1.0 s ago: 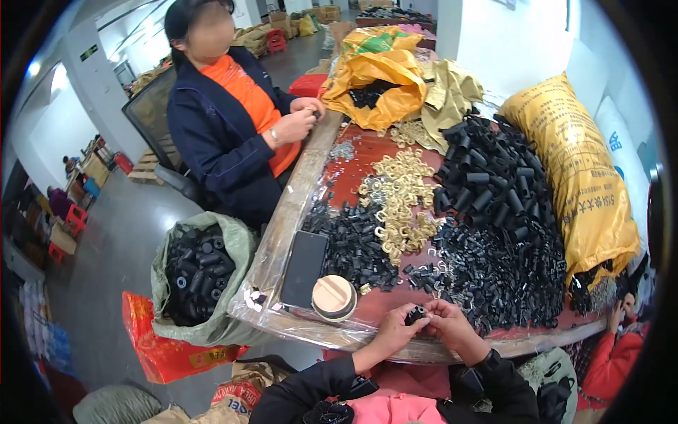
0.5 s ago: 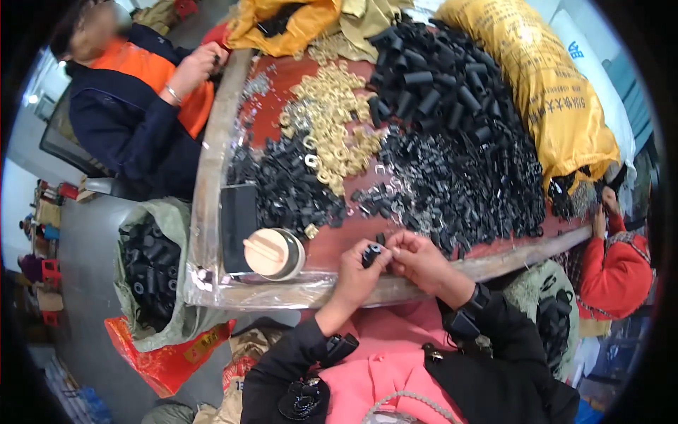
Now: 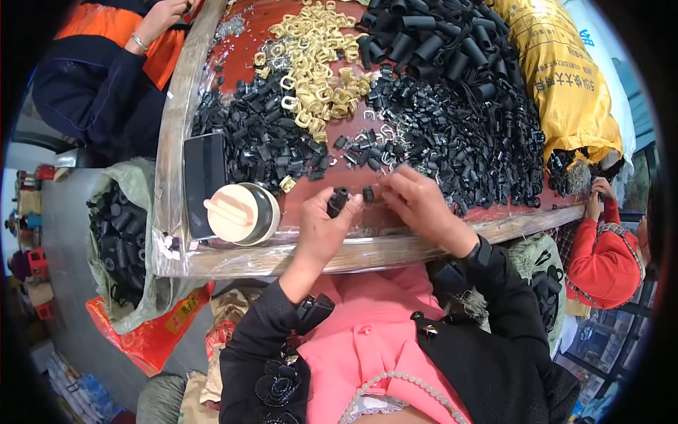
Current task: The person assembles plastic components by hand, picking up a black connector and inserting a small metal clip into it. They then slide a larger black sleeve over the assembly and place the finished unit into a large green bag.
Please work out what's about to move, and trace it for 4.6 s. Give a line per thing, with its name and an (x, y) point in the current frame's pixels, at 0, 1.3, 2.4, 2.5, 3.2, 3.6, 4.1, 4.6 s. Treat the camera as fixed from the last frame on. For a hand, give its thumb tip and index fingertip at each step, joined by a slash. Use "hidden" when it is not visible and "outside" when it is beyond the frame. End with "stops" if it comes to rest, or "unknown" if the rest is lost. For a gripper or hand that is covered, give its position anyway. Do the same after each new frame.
black plastic connector: (338, 201) (359, 217) (365, 224) (363, 221) (351, 215) (350, 210) (361, 209) (362, 212)
small metal clip: hidden hidden hidden hidden hidden (404, 173) (378, 213) (381, 206)
left hand: (358, 201)/(353, 203) (371, 216)/(375, 211) (360, 232)/(374, 224) (358, 232)/(371, 224) (343, 222)/(354, 214) (340, 219)/(351, 210) (345, 218)/(361, 209) (348, 225)/(360, 211)
right hand: (387, 194)/(385, 184) (386, 218)/(385, 221) (375, 239)/(378, 233) (373, 238)/(376, 232) (416, 123)/(418, 116) (412, 162)/(409, 165) (384, 216)/(385, 218) (389, 221)/(395, 216)

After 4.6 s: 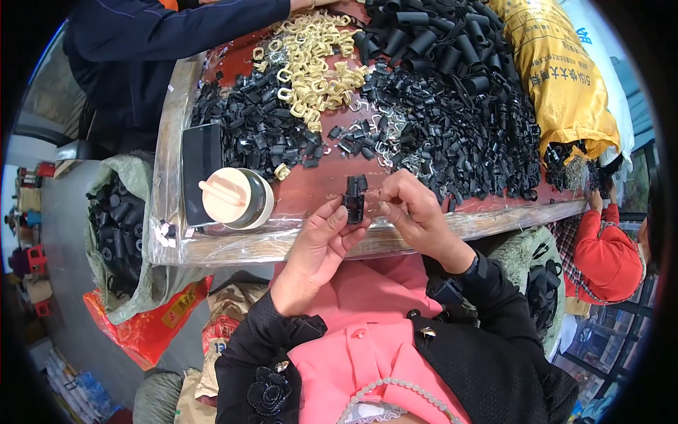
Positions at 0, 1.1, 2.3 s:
right hand: (381, 206)/(387, 201) (366, 154)/(369, 142) (353, 109)/(356, 103)

